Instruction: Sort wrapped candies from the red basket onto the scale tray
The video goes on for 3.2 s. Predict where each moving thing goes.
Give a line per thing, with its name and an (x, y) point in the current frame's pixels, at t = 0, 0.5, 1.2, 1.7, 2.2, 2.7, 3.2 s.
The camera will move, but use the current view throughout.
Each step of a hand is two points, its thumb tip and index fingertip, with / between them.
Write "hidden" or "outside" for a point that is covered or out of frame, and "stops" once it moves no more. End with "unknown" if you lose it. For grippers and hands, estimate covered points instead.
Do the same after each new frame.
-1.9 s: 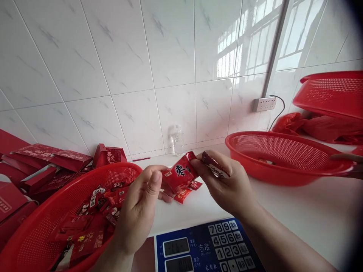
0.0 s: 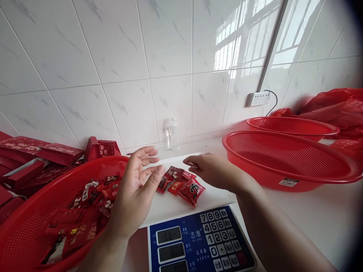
dark red candy packet with cream label: (194, 165) (178, 180) (173, 198) (172, 194) (168, 190) stops
left hand: (162, 162)/(155, 149) (174, 175)/(176, 179) (173, 198)/(184, 194) (169, 199)/(176, 195) (187, 200)/(169, 144) (214, 218)/(195, 156) (159, 184)/(159, 155)
right hand: (190, 166)/(185, 167) (178, 185)/(174, 183) (189, 178)/(185, 180) (195, 185)/(188, 185) (177, 231)/(158, 149) outside/(133, 201) (182, 208)/(158, 177)

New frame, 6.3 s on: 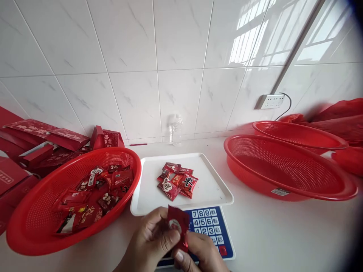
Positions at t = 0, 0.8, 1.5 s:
red candy with round white logo: (178, 227) (146, 206) (150, 209)
left hand: (179, 227)/(181, 228) (150, 204)/(150, 209) (154, 205)/(156, 211)
right hand: (175, 258)/(177, 269) (195, 188)/(181, 175) (176, 175)/(176, 175)

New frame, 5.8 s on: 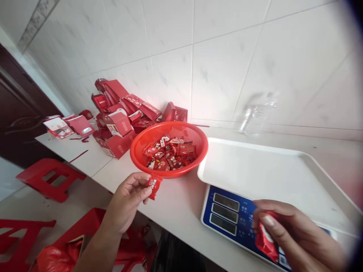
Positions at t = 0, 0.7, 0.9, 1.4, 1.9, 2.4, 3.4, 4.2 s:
red candy with round white logo: (267, 238) outside hidden outside (323, 218) (317, 218) (303, 211) (295, 177)
red milk candy with cartoon face: (153, 187) (275, 195) (280, 192) (282, 186) (270, 176) (265, 182) (267, 167) (255, 155)
left hand: (150, 185)/(149, 178) (270, 175)/(278, 155) (278, 166)/(274, 144) (299, 165)/(274, 144) (276, 161)/(281, 137) (271, 155)/(272, 140) (267, 152)/(252, 130) (259, 143)/(253, 130)
right hand: (258, 217)/(253, 213) (336, 208)/(313, 223) (354, 213)/(318, 223) (319, 172)/(332, 218) (304, 162)/(321, 205) (278, 168)/(309, 204) (263, 173)/(250, 189) (290, 144)/(263, 143)

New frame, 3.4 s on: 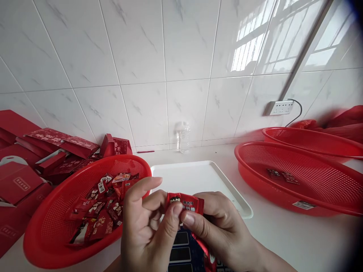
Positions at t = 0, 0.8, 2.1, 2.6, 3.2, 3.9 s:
red candy with round white logo: (208, 257) (203, 205) (210, 231) (213, 207) (191, 192) (186, 185)
red milk candy with cartoon face: (185, 205) (177, 193) (179, 199) (184, 199) stops
left hand: (176, 198)/(160, 180) (172, 185)/(167, 172) (171, 188)/(168, 173) (166, 171)/(158, 153) (195, 196)/(195, 199) (177, 180)/(174, 202)
right hand: (175, 226)/(175, 244) (192, 176)/(181, 176) (183, 186)/(199, 213) (185, 175)/(204, 191) (191, 166)/(189, 181) (190, 170)/(198, 190)

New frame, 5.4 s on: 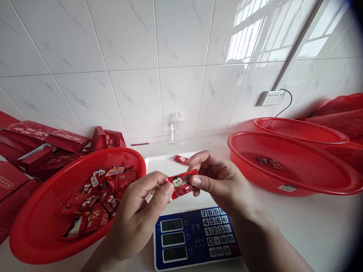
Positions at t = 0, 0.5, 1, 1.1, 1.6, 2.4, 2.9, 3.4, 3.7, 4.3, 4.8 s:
red milk candy with cartoon face: (181, 184) (183, 190) (184, 190) (181, 190) (181, 194) (177, 194) (181, 192) (180, 193) (183, 195) (186, 209) (187, 211)
left hand: (173, 179)/(173, 203) (168, 188)/(176, 207) (185, 201)/(184, 206) (180, 194)/(181, 209) (179, 192)/(178, 214) (166, 182)/(174, 184) (175, 200)/(183, 193) (177, 197)/(182, 196) (173, 193)/(179, 194) (172, 198)/(186, 192) (171, 198)/(174, 186)
right hand: (189, 178)/(190, 168) (197, 179)/(205, 175) (180, 197)/(192, 204) (178, 198)/(193, 207) (181, 192)/(187, 208) (186, 190)/(190, 192) (185, 200)/(186, 193) (186, 196)/(189, 202) (185, 206)/(183, 199) (190, 194)/(194, 204) (195, 198)/(197, 202)

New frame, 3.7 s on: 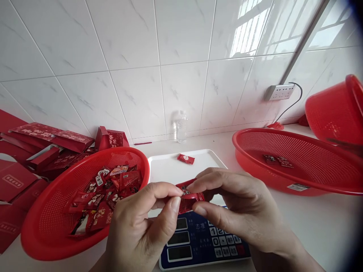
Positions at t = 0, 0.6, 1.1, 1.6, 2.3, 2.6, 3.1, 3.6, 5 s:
red milk candy with cartoon face: (188, 196) (190, 210) (192, 213) (195, 210) (192, 209) (192, 209) (193, 210) (193, 209) (191, 213)
left hand: (176, 194)/(183, 195) (176, 200)/(191, 194) (175, 200)/(177, 187) (173, 196)/(173, 180) (170, 194)/(169, 175) (170, 195)/(169, 176) (170, 194)/(169, 175) (168, 191)/(169, 173) (172, 194)/(170, 176)
right hand: (190, 208)/(188, 201) (195, 195)/(199, 206) (200, 200)/(202, 204) (200, 198)/(205, 186) (201, 194)/(210, 188) (200, 194)/(209, 188) (202, 193)/(210, 187) (203, 195)/(211, 189) (201, 195)/(211, 195)

